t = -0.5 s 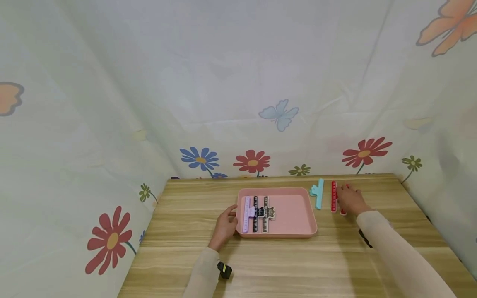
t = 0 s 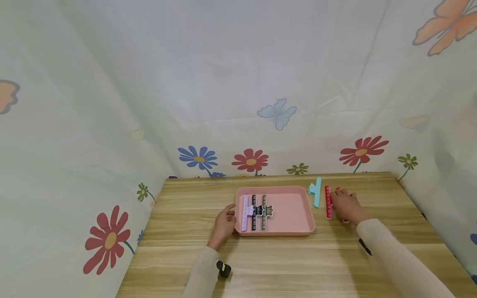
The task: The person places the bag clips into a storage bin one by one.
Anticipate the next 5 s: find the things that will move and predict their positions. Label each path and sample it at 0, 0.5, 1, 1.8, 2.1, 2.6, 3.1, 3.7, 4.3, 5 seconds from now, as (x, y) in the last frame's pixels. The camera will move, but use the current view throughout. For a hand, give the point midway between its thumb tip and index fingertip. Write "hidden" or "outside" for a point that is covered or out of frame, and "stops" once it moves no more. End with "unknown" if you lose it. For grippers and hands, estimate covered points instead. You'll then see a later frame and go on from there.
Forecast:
red bag clip: (329, 202) (322, 206) (313, 203) (291, 205) (287, 208) (281, 212) (276, 213) stops
right hand: (324, 198) (318, 202) (310, 199) (287, 202) (283, 204) (277, 208) (272, 209) (271, 208) (281, 206) (308, 199)

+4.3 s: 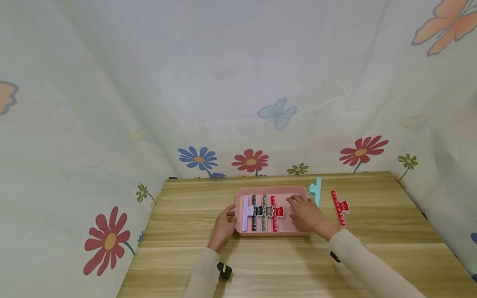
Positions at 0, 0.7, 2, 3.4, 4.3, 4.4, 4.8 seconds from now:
red bag clip: (339, 208) hidden (339, 208) (340, 207) (337, 204) (335, 203) (326, 202)
right hand: (282, 206) (309, 199) (336, 203) (334, 204) (332, 200) (330, 200) (321, 198)

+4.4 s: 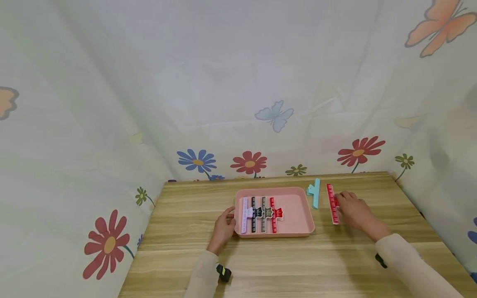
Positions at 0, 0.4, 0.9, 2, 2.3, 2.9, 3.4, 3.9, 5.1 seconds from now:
red bag clip: (333, 204) (325, 203) (315, 202) (291, 208) (289, 211) (286, 214) stops
right hand: (328, 200) (319, 199) (310, 199) (286, 205) (285, 206) (282, 211) (281, 210) (286, 203) (307, 188)

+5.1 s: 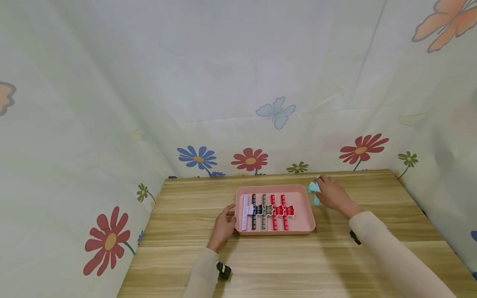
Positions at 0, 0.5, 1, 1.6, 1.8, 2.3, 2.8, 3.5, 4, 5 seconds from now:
light blue bag clip: (316, 190) (316, 191) (314, 192) (313, 191) (313, 192) (313, 192) (313, 194) (314, 196) (319, 200) (325, 205)
right hand: (308, 186) (310, 184) (305, 185) (304, 185) (303, 185) (301, 184) (299, 186) (301, 188) (307, 189) (315, 198)

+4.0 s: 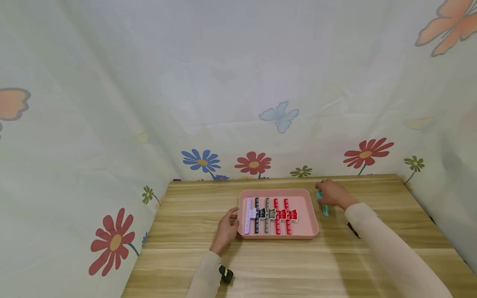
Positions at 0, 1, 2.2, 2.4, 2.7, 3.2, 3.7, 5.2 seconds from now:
light blue bag clip: (323, 204) (328, 210) (327, 209) (330, 211) (333, 208) (335, 208) (337, 207) (319, 202)
right hand: (310, 193) (318, 202) (320, 201) (324, 202) (328, 204) (332, 207) (334, 204) (315, 200)

